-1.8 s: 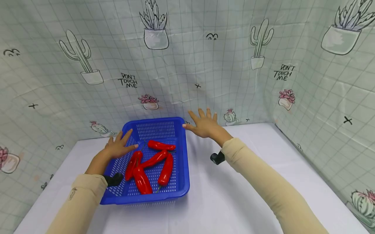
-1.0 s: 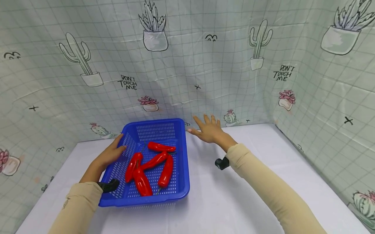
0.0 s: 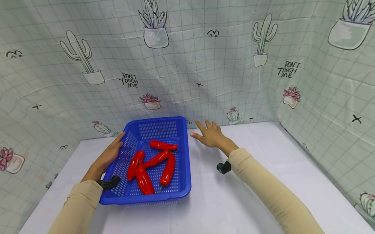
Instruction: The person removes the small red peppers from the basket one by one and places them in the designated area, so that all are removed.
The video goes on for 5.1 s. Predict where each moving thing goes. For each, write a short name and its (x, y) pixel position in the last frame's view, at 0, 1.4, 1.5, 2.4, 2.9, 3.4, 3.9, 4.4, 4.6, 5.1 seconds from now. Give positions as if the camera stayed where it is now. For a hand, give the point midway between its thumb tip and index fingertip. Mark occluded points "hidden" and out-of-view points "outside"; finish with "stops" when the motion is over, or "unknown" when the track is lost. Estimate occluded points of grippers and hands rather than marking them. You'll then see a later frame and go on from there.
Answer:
small red pepper: (163, 146) (163, 146) (163, 146) (163, 146) (158, 146) (156, 151) (152, 138) (153, 147) (148, 149) (150, 145)
right hand: (195, 127) (171, 115) (170, 116) (171, 126) (161, 140) (162, 149) (156, 136) (152, 145) (146, 147) (147, 135)

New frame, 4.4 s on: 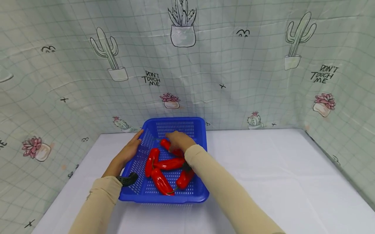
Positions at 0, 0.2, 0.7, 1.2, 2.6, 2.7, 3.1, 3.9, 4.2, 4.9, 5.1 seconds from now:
small red pepper: (170, 147) (165, 148) (168, 145) (168, 143) (167, 140) (165, 138) (167, 135) (180, 124) (190, 115) (210, 109) (214, 111)
right hand: (170, 145) (163, 146) (165, 134) (166, 133) (164, 130) (163, 128) (162, 123) (176, 114) (186, 105) (207, 99) (212, 101)

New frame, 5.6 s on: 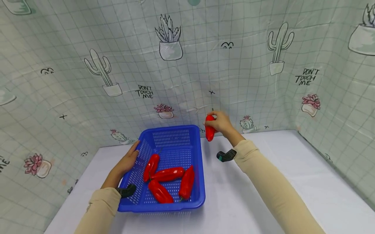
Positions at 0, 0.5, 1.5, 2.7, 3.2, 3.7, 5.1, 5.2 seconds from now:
small red pepper: (210, 129) (210, 144) (207, 160) (214, 161) stops
right hand: (207, 119) (207, 135) (204, 148) (214, 147) (231, 139) (233, 118) (177, 120) (177, 121)

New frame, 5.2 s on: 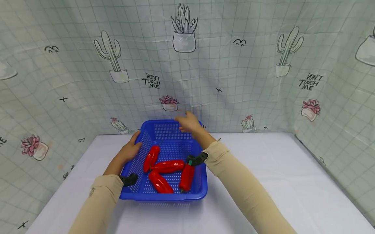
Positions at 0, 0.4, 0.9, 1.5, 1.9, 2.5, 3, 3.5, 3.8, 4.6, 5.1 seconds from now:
small red pepper: (151, 158) (151, 158) (151, 158) (151, 158) (151, 158) (149, 161) (148, 159) (150, 157) (152, 154) (151, 148) (161, 138)
right hand: (182, 115) (178, 120) (173, 128) (171, 137) (166, 141) (153, 149) (149, 146) (150, 145) (152, 141) (150, 135) (159, 126)

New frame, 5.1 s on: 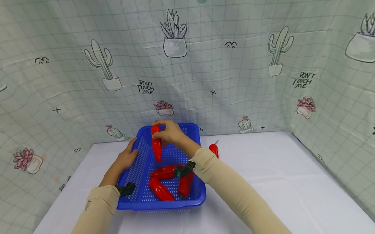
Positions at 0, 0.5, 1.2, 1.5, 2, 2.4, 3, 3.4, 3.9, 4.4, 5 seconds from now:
small red pepper: (157, 144) (168, 131) (179, 130) (184, 129) (195, 129) (202, 133) (210, 137) (214, 141) (220, 149) (222, 153) (221, 157)
right hand: (154, 131) (166, 118) (177, 117) (183, 115) (194, 115) (201, 120) (210, 125) (213, 130) (219, 137) (221, 140) (220, 145)

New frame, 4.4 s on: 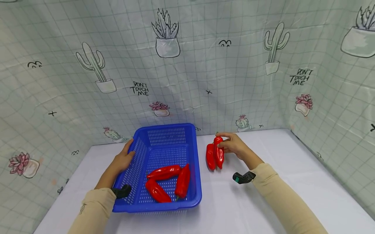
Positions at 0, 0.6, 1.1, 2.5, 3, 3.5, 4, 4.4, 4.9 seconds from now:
small red pepper: (219, 153) (218, 157) (218, 159) stops
right hand: (218, 140) (217, 144) (217, 146) (223, 146) (230, 136) (233, 127) (222, 122) (211, 120) (204, 120)

